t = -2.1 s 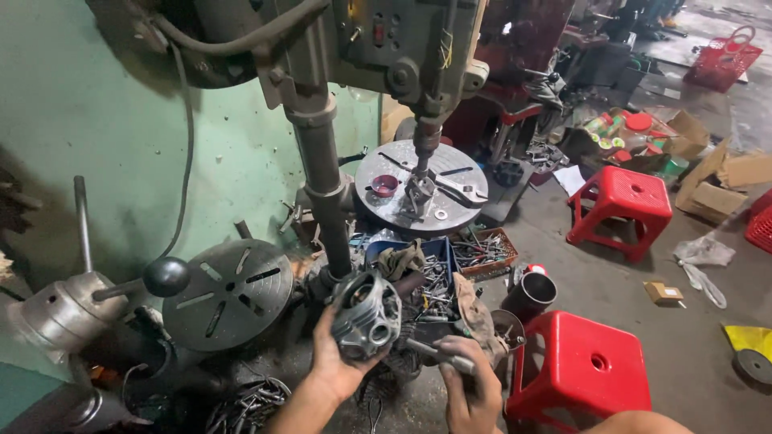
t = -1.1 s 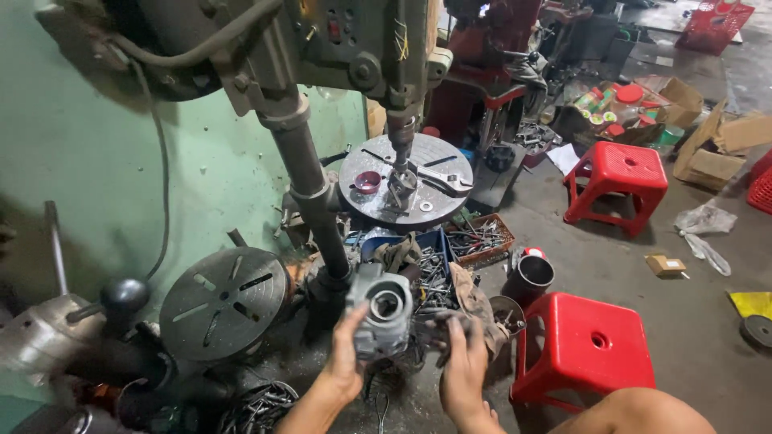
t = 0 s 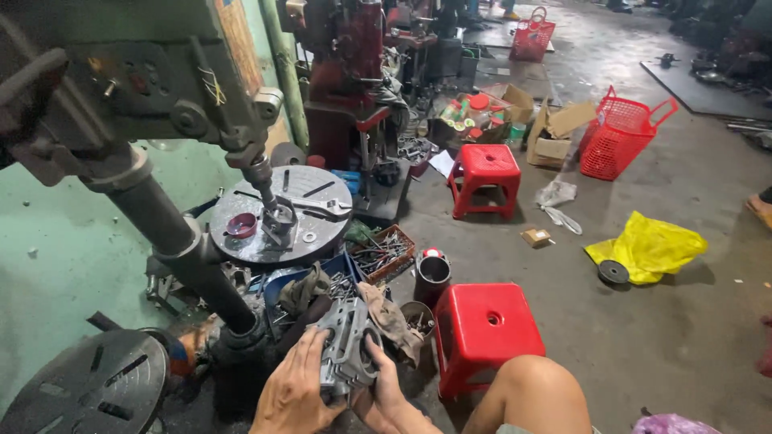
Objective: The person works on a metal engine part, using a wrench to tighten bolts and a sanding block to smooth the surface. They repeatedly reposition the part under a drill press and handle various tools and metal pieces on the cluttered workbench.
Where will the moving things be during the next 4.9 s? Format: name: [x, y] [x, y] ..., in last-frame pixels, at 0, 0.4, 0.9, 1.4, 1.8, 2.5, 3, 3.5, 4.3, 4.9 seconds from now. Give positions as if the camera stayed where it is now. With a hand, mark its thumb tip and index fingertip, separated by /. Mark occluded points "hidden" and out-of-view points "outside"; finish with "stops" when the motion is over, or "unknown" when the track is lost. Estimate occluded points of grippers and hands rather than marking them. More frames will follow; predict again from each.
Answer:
grey metal cylinder head: [345, 347] [346, 349] [343, 363] [337, 366] [341, 354] [345, 351] [345, 349] [339, 364] [338, 369] [343, 374]
left hand: [344, 401]/[321, 326] [341, 401]/[321, 334] [319, 383]/[317, 367] [312, 390]/[311, 372] [345, 409]/[313, 340] [351, 397]/[325, 346] [333, 389]/[320, 346] [319, 386]/[314, 370] [316, 390]/[311, 378] [321, 398]/[315, 382]
right hand: [369, 335]/[339, 324] [375, 335]/[354, 332] [372, 339]/[351, 341] [366, 342]/[346, 344] [371, 343]/[345, 340] [374, 344]/[349, 337] [375, 334]/[351, 336] [366, 343]/[348, 344] [364, 345]/[345, 346] [368, 346]/[347, 350]

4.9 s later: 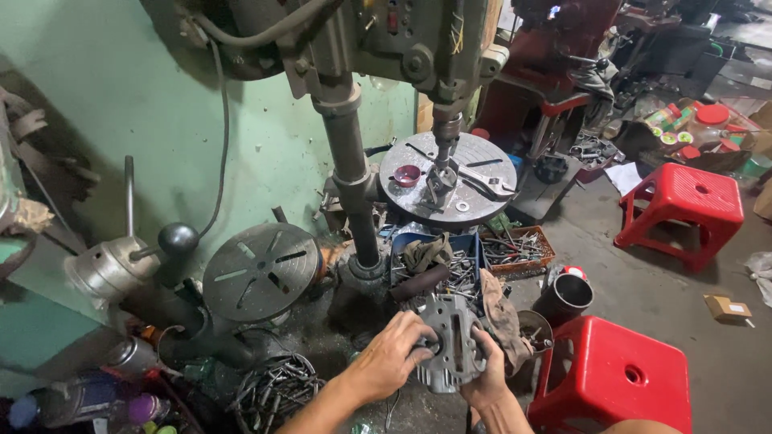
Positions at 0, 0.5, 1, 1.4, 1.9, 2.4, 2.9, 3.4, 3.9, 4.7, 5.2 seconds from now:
grey metal cylinder head: [448, 342] [445, 347] [445, 348] [446, 351] [440, 333] [362, 345] [350, 360] [361, 348] stops
small round metal valve: hidden hidden hidden hidden [349, 361] [349, 361] [349, 361] [361, 360] stops
left hand: [429, 353]/[428, 337] [430, 362]/[432, 344] [428, 362]/[430, 345] [428, 367]/[431, 347] [420, 344]/[396, 301] [327, 342]/[324, 319] [326, 358]/[319, 342] [342, 352]/[335, 331] [345, 355]/[339, 331] [341, 359]/[337, 334] [338, 360]/[333, 331]
right hand: [475, 329]/[453, 323] [474, 333]/[453, 329] [473, 332]/[449, 329] [476, 334]/[453, 331] [466, 330]/[436, 322] [375, 336]/[362, 336] [367, 360]/[366, 345] [366, 371]/[368, 349] stops

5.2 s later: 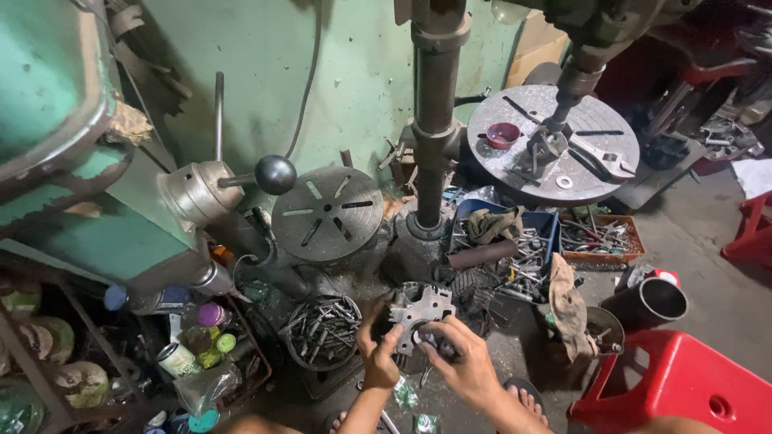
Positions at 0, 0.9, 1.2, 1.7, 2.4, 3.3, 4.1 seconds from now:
grey metal cylinder head: [420, 319] [380, 349] [358, 356] [342, 361] [329, 339] [321, 331] [345, 321]
small round metal valve: [420, 336] [376, 350] [356, 354] [343, 350] [326, 343] [315, 342] [340, 336]
left hand: [396, 328]/[393, 297] [359, 328]/[365, 312] [337, 334]/[344, 316] [320, 347]/[321, 326] [292, 354]/[288, 330] [313, 361]/[302, 342] [340, 348]/[325, 335]
right hand: [425, 348]/[427, 329] [393, 362]/[381, 346] [371, 368]/[359, 348] [356, 369]/[338, 349] [349, 329]/[350, 300] [333, 325]/[350, 285] [358, 319]/[368, 276]

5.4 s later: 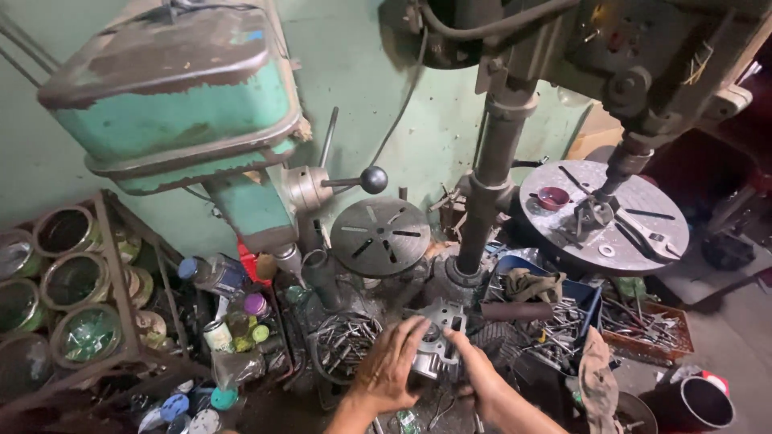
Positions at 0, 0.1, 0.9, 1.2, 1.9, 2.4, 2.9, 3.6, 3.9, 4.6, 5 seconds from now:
grey metal cylinder head: [435, 341] [439, 342] [443, 342] [441, 343] [436, 340] [410, 339] [388, 336] [392, 341] [396, 341] hidden hidden
dark cylindrical metal tool: hidden hidden hidden hidden hidden [447, 339] [434, 367] [434, 373] [438, 376] [458, 359] [467, 351]
left hand: [427, 384]/[420, 317] [424, 386]/[428, 323] [421, 379]/[431, 342] [413, 376]/[428, 349] [434, 382]/[414, 323] [395, 334]/[408, 324] [354, 334]/[397, 324] [426, 375]/[411, 350] [427, 374]/[416, 355] unknown
right hand: [451, 329]/[444, 357] [453, 331]/[444, 363] [461, 329]/[453, 365] [460, 334]/[451, 368] [445, 335]/[458, 354] [436, 347]/[449, 319] [431, 386]/[430, 367] [418, 388]/[425, 365] [417, 386]/[424, 364] [449, 373]/[442, 358] [463, 355]/[461, 342]

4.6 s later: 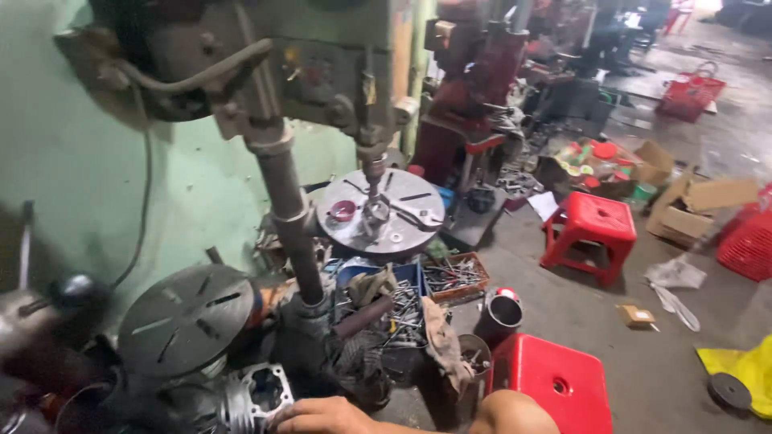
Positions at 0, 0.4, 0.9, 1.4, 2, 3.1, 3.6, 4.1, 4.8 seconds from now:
grey metal cylinder head: hidden hidden [250, 411] outside outside outside outside outside outside
dark cylindrical metal tool: [305, 415] [314, 400] hidden hidden hidden hidden hidden hidden hidden
right hand: outside/[286, 427] [311, 408]/[306, 395] [351, 428]/[354, 420] outside/[315, 432] outside outside outside outside outside

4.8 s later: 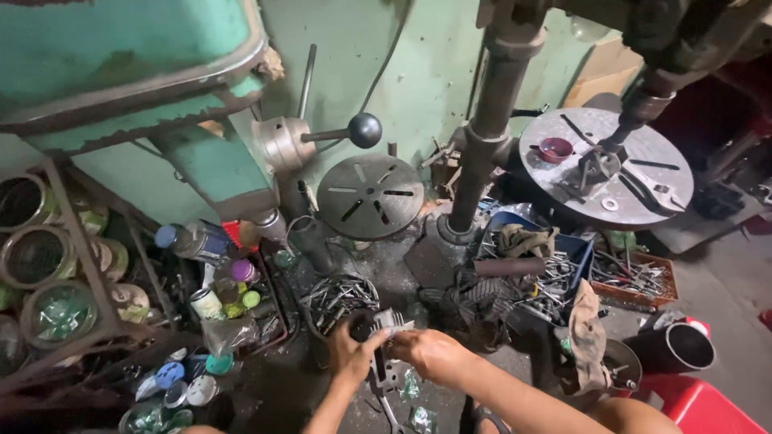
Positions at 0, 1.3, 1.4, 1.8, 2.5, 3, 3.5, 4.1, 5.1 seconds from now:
grey metal cylinder head: [384, 347] [381, 340] [384, 346] [382, 337] [382, 349] [380, 350] [385, 364] [400, 351] [344, 314]
left hand: [383, 331]/[372, 316] [376, 325]/[372, 310] [379, 326]/[375, 314] [375, 324]/[373, 314] [379, 327]/[377, 318] [380, 329]/[372, 318] [391, 336]/[381, 331] [400, 335]/[374, 324] [323, 313]/[306, 307]
right hand: [408, 357]/[390, 355] [396, 350]/[390, 350] [399, 359]/[393, 356] [397, 351]/[393, 349] [396, 353]/[391, 351] [394, 357]/[389, 352] [397, 375]/[395, 363] [417, 368]/[407, 342] [455, 368]/[451, 353]

